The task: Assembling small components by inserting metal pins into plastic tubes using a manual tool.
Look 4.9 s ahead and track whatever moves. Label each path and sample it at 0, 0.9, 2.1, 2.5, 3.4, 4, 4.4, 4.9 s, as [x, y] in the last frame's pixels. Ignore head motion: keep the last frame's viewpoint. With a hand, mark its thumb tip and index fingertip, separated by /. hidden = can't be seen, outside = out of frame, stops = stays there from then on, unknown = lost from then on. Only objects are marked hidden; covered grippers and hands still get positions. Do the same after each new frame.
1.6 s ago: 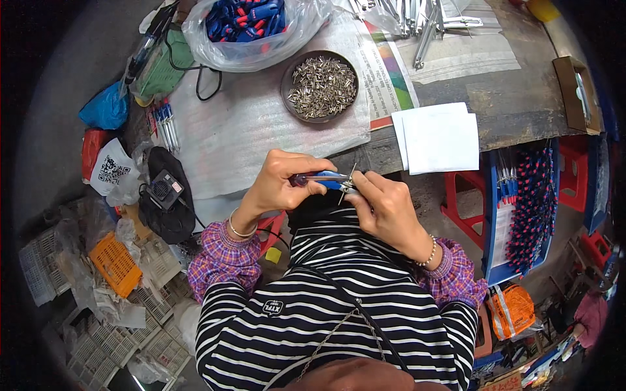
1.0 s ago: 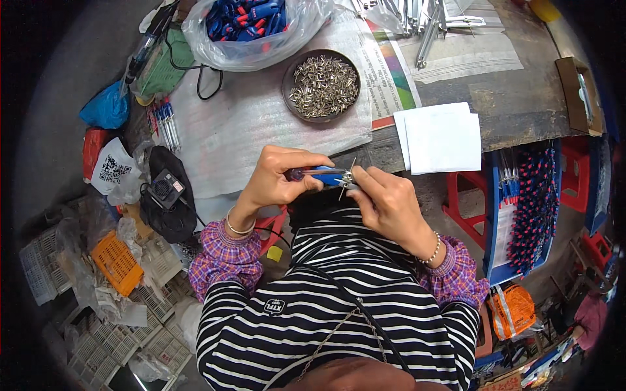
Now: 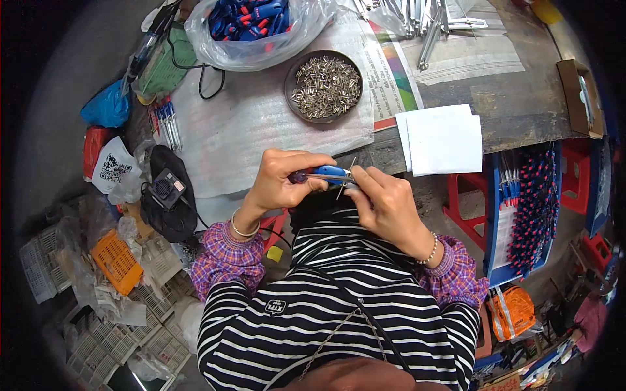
blue and red capped metal-legged assembly: [343, 178] [340, 181] [342, 181] [342, 182] [344, 193] [344, 194] [344, 199] [342, 194]
red-handled screwdriver: [317, 176] [310, 173] [316, 181] [317, 181] [325, 194] [323, 196] [322, 200] [318, 187]
left hand: [326, 182]/[330, 163] [322, 185]/[324, 164] [319, 183]/[329, 168] [322, 188]/[330, 170] [319, 195]/[333, 181] [324, 199]/[333, 184] [325, 202]/[336, 189] [324, 198]/[332, 181]
right hand: [352, 192]/[352, 171] [352, 196]/[353, 180] [353, 196]/[354, 179] [354, 196]/[351, 177] [346, 198]/[345, 211] [345, 201]/[349, 214] [346, 206]/[350, 218] [345, 198]/[351, 213]

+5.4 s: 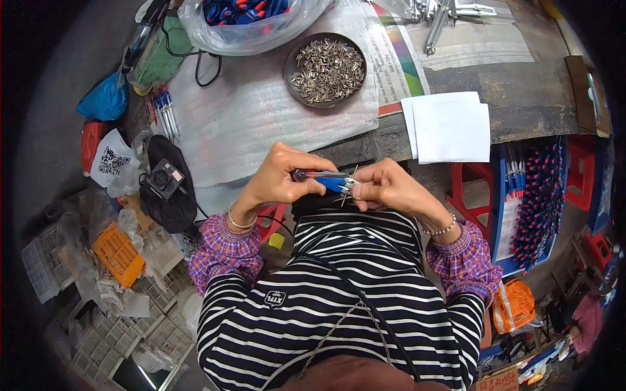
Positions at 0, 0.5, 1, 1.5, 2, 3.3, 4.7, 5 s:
red-handled screwdriver: [318, 175] [320, 176] [325, 187] [322, 177] [318, 174] [319, 173] [316, 169] [316, 167]

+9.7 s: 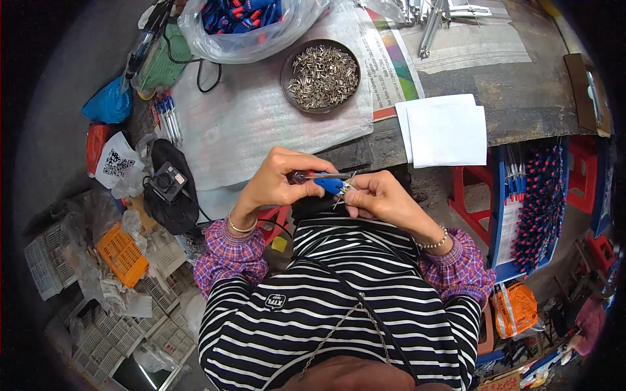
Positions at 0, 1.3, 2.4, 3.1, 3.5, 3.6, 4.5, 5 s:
blue and red capped metal-legged assembly: [342, 189] [360, 165] stops
red-handled screwdriver: [315, 176] [313, 53] [313, 108] [337, 135] [334, 149] [333, 148] [280, 84] [307, 80]
left hand: [322, 194]/[332, 172] [313, 75]/[315, 68] [329, 145]/[328, 140] [340, 157]/[342, 146] [338, 158]/[341, 149] [339, 156]/[340, 147] [300, 111]/[298, 92] [306, 88]/[304, 79]
right hand: [343, 196]/[349, 210] [363, 176]/[361, 185] [364, 174]/[362, 182] [362, 176]/[356, 178] [359, 179]/[351, 171] [360, 180]/[353, 172] [365, 178]/[360, 183] [363, 180]/[356, 184]

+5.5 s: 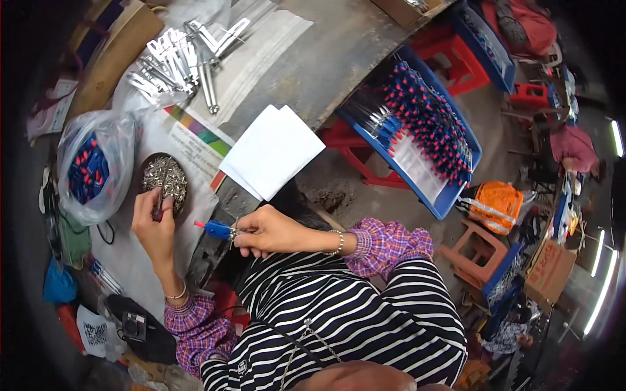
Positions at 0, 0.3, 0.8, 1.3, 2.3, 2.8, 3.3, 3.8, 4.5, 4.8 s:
blue and red capped metal-legged assembly: [229, 233] [232, 233] [232, 235] [232, 233] [238, 225] [240, 227] [270, 203] [286, 195] [280, 193] [271, 196]
red-handled screwdriver: [161, 194] [163, 192] [149, 192] [136, 197] [215, 214] [202, 198] [161, 219] [197, 292] [220, 228] [203, 212]
left hand: [166, 199]/[157, 188] [164, 196]/[158, 189] [157, 196]/[154, 192] [156, 201]/[154, 196] [222, 230]/[213, 227] [228, 232]/[207, 205] [181, 218]/[177, 210] [268, 214]/[266, 206] [256, 204]/[255, 195] [245, 200]/[251, 197]
right hand: [237, 240]/[239, 247] [239, 242]/[242, 248] [241, 242]/[245, 250] [239, 241]/[242, 248] [246, 234]/[242, 231] [247, 237]/[243, 236] [273, 211]/[268, 216] [285, 201]/[284, 210] [280, 199]/[279, 208] [274, 202]/[273, 212]

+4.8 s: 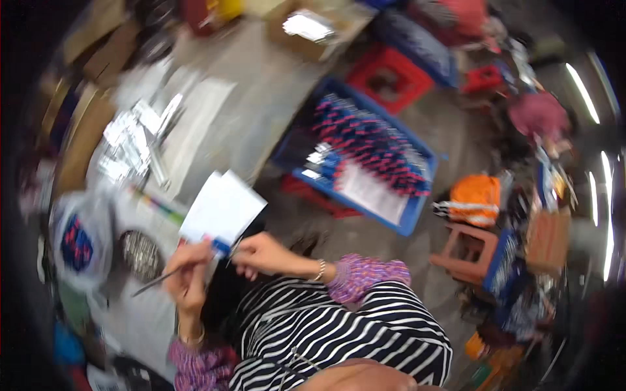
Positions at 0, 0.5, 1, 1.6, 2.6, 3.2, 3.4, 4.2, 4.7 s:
blue and red capped metal-legged assembly: [231, 251] [218, 264] [217, 281] [210, 294] [211, 294] [201, 302] [170, 311] [105, 333] [111, 328]
red-handled screwdriver: [168, 275] [166, 260] [166, 266] [153, 276] [163, 281] [158, 285] [132, 303] [80, 331] [83, 326]
left hand: [201, 260]/[204, 257] [182, 261]/[181, 251] [183, 269]/[187, 269] [172, 281]/[176, 279] [178, 282]/[181, 279] [173, 287]/[175, 284] [140, 297]/[143, 294] [87, 329]/[88, 329] [91, 320]/[91, 320]
right hand: [234, 257]/[237, 265] [224, 273]/[228, 281] [224, 289]/[225, 289] [273, 217]/[269, 217] [256, 206]/[258, 214] [266, 209]/[266, 215] [270, 208]/[271, 218] [268, 216]/[269, 223] [270, 216]/[271, 222]

